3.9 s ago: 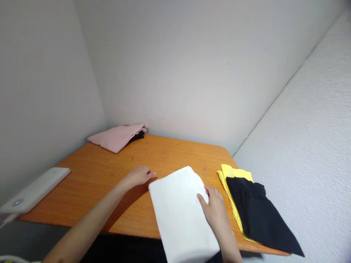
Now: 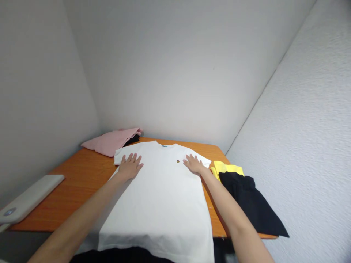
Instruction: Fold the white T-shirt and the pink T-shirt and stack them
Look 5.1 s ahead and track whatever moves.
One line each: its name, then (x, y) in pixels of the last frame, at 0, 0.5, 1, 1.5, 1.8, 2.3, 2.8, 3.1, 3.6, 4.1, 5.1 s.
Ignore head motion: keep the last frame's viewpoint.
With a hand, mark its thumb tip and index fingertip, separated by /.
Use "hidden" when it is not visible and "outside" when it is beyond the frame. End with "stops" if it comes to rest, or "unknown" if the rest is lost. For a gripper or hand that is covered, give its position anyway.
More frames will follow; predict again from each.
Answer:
white T-shirt: (160, 194) (159, 192) (167, 196) (150, 198) (134, 206) (141, 202) (143, 196) (146, 191) (144, 196) (148, 196) (150, 197)
left hand: (149, 170)/(147, 160) (215, 253)/(210, 252) (229, 262)/(232, 254) (127, 234)/(129, 239) (96, 252)/(96, 248) (93, 234)/(89, 244) (125, 154)/(119, 156) (132, 148)/(127, 148) (152, 172)/(153, 164) (100, 223)/(98, 247) (103, 190)/(128, 180)
right hand: (185, 161)/(188, 155) (205, 161)/(207, 159) (210, 146)/(213, 146) (159, 130)/(162, 130) unknown

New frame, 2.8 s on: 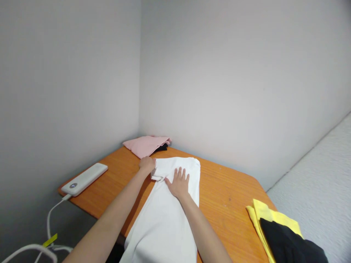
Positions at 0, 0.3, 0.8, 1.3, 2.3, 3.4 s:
white T-shirt: (166, 210) (169, 206) (169, 211) (176, 214) (183, 220) (310, 204)
left hand: (156, 160)/(151, 161) (163, 156)/(159, 155) (180, 187)/(181, 179) (133, 225)/(126, 251) (148, 197)/(165, 192) (278, 187)/(260, 169)
right hand: (166, 178)/(177, 169) (166, 178)/(178, 168) (165, 231)/(174, 205) outside (238, 232)/(213, 211) outside

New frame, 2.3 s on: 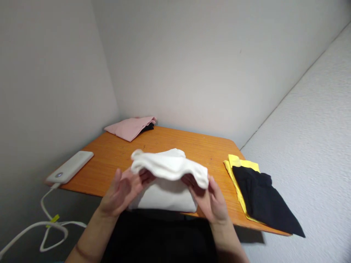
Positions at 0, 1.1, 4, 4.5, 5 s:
white T-shirt: (167, 178) (251, 143) (262, 191) stops
pink T-shirt: (129, 128) (129, 128) (129, 128) (165, 150) (195, 170)
folded black garment: (148, 128) (148, 128) (129, 131) (115, 130) (112, 130)
left hand: (132, 165)/(149, 161) (239, 136)/(229, 126) (128, 137)/(126, 134) (119, 137)/(111, 136) (126, 136)/(121, 133)
right hand: (209, 174)/(192, 166) (297, 145)/(290, 139) unknown

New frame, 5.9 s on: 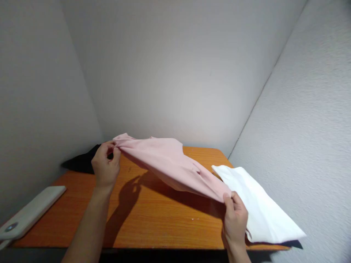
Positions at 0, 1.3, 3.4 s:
pink T-shirt: (170, 164) (161, 212) (176, 156)
left hand: (118, 149)/(117, 150) (81, 253)/(78, 262) (101, 48)/(91, 57)
right hand: (224, 197)/(222, 206) (134, 179)/(139, 179) (247, 60)/(256, 54)

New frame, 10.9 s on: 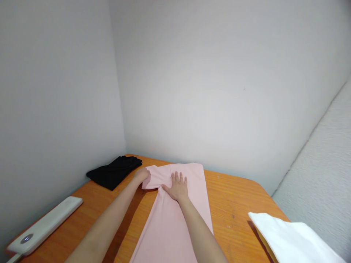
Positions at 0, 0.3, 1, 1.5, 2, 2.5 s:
pink T-shirt: (173, 216) (173, 223) (172, 252) (174, 254) outside outside
right hand: (163, 185)/(174, 174) (166, 188)/(172, 175) (185, 206)/(191, 192) outside outside unknown

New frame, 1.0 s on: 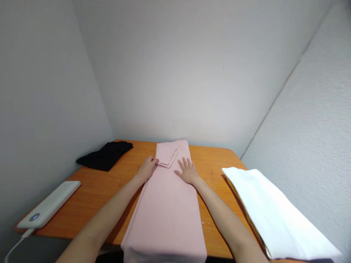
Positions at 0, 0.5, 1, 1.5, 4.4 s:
pink T-shirt: (167, 201) (169, 197) (165, 207) (164, 248) (251, 184)
folded black garment: (106, 156) (106, 156) (106, 156) (106, 156) (133, 161)
left hand: (155, 165)/(159, 162) (129, 224)/(131, 235) outside/(135, 260) unknown
right hand: (175, 170)/(179, 161) (205, 218)/(202, 226) outside outside unknown

